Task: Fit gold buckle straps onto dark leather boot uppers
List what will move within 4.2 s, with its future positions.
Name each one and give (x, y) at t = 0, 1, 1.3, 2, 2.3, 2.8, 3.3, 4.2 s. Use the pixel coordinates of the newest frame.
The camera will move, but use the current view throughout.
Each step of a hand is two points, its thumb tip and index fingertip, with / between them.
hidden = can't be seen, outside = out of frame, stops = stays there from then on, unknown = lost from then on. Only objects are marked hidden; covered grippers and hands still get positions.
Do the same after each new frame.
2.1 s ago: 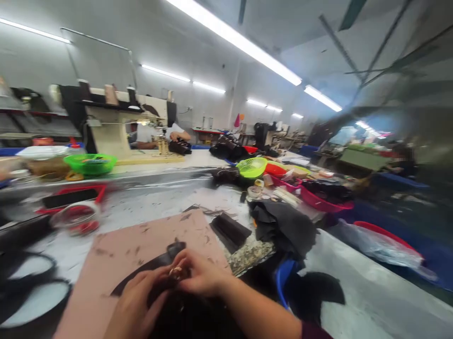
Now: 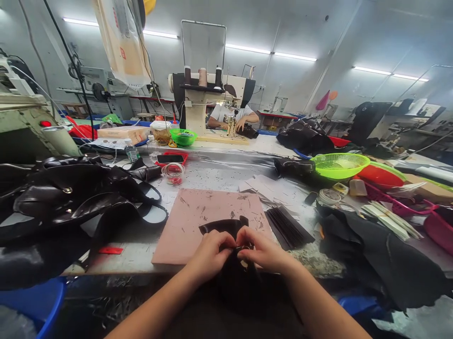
right hand: (239, 254)/(239, 247) (238, 247)/(243, 242) (235, 241)/(239, 237) (236, 254)/(240, 246) (234, 243)/(240, 245) (237, 249)/(240, 242) (238, 249)/(239, 240) (236, 247)/(240, 243)

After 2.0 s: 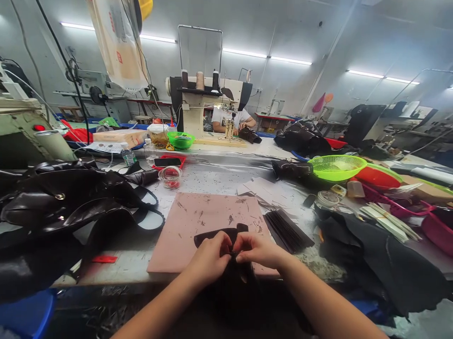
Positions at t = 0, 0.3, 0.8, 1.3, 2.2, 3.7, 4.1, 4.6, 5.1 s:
dark leather boot upper: (235, 268) (236, 270) (236, 270) (235, 267) (234, 268) (245, 258) (237, 259) (245, 271) (243, 277)
narrow dark strip: hidden hidden hidden hidden hidden hidden hidden (296, 244) (321, 307)
left hand: (225, 256)/(231, 252) (228, 259)/(229, 253) (230, 259)/(230, 253) (233, 257)/(231, 251) (231, 253)/(229, 249) (216, 240)/(222, 239) (216, 250)/(232, 243) (220, 252)/(231, 247) (223, 250)/(231, 247)
right hand: (235, 262)/(239, 253) (232, 250)/(238, 252) (236, 256)/(239, 249) (236, 257)/(238, 247) (234, 255)/(239, 250) (287, 217)/(285, 216) (290, 213)/(289, 214) (287, 256)/(276, 232) (324, 326)/(305, 301)

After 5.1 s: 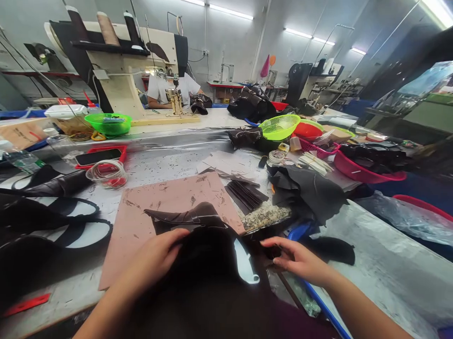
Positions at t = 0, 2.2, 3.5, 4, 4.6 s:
dark leather boot upper: (205, 259) (194, 249) (171, 269) (173, 269) (176, 255)
narrow dark strip: (271, 252) (154, 249) hidden hidden hidden
left hand: (180, 243)/(190, 235) (120, 253)/(113, 254) (133, 283)/(142, 264) (132, 264)/(139, 264) (161, 254)/(163, 253)

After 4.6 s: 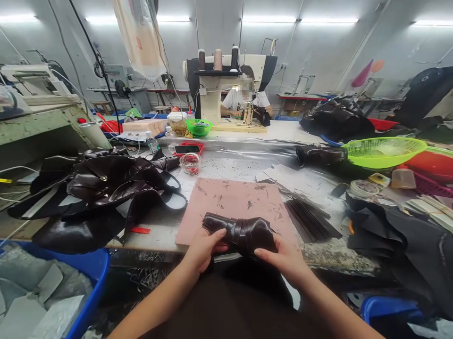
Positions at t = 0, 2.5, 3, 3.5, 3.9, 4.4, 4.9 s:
dark leather boot upper: (241, 236) hidden (291, 202) stops
black fabric lining piece: hidden (427, 198) (380, 230) (403, 222) (413, 245) (386, 246) (370, 227)
right hand: (254, 249)/(251, 238) (439, 194)/(432, 190) (379, 251)/(407, 261) outside outside (386, 217)/(401, 195) outside/(438, 223)

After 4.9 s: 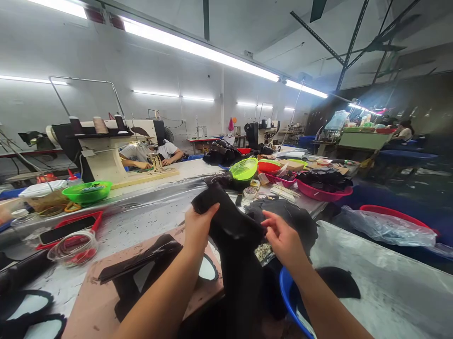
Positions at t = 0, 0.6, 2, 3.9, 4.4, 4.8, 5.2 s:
dark leather boot upper: (147, 273) (147, 273) (147, 273) (137, 305) (138, 313) (124, 312) (100, 285)
black fabric lining piece: (236, 245) (229, 243) (244, 269) hidden outside hidden hidden
left hand: (218, 204)/(212, 199) (215, 202)/(209, 198) (239, 244)/(235, 235) unknown
right hand: (270, 229)/(262, 220) (233, 270)/(215, 257) (242, 247)/(240, 234) (164, 279)/(155, 274) (163, 282)/(154, 277) (165, 277)/(155, 263) (151, 290)/(145, 285)

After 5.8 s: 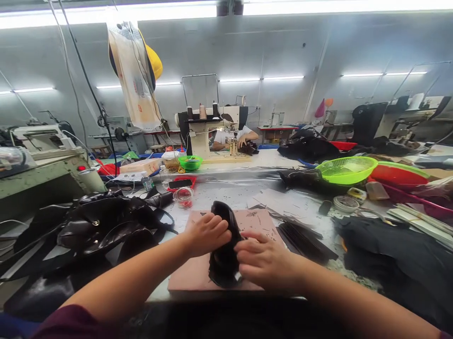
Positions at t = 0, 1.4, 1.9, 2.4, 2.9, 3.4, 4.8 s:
dark leather boot upper: (225, 247) (235, 250) (235, 254) (243, 252) (243, 245) (247, 244) (253, 235)
left hand: (227, 234)/(222, 235) (239, 258)/(241, 264) (248, 271)/(251, 271) (245, 274)/(245, 278) (235, 249)/(233, 245) (233, 246)/(237, 242) (247, 223)/(248, 222)
right hand: (242, 265)/(245, 273) (261, 273)/(266, 282) (256, 282)/(264, 287) (261, 285)/(271, 289) (256, 264)/(264, 270) (262, 248)/(269, 256) (259, 218)/(267, 224)

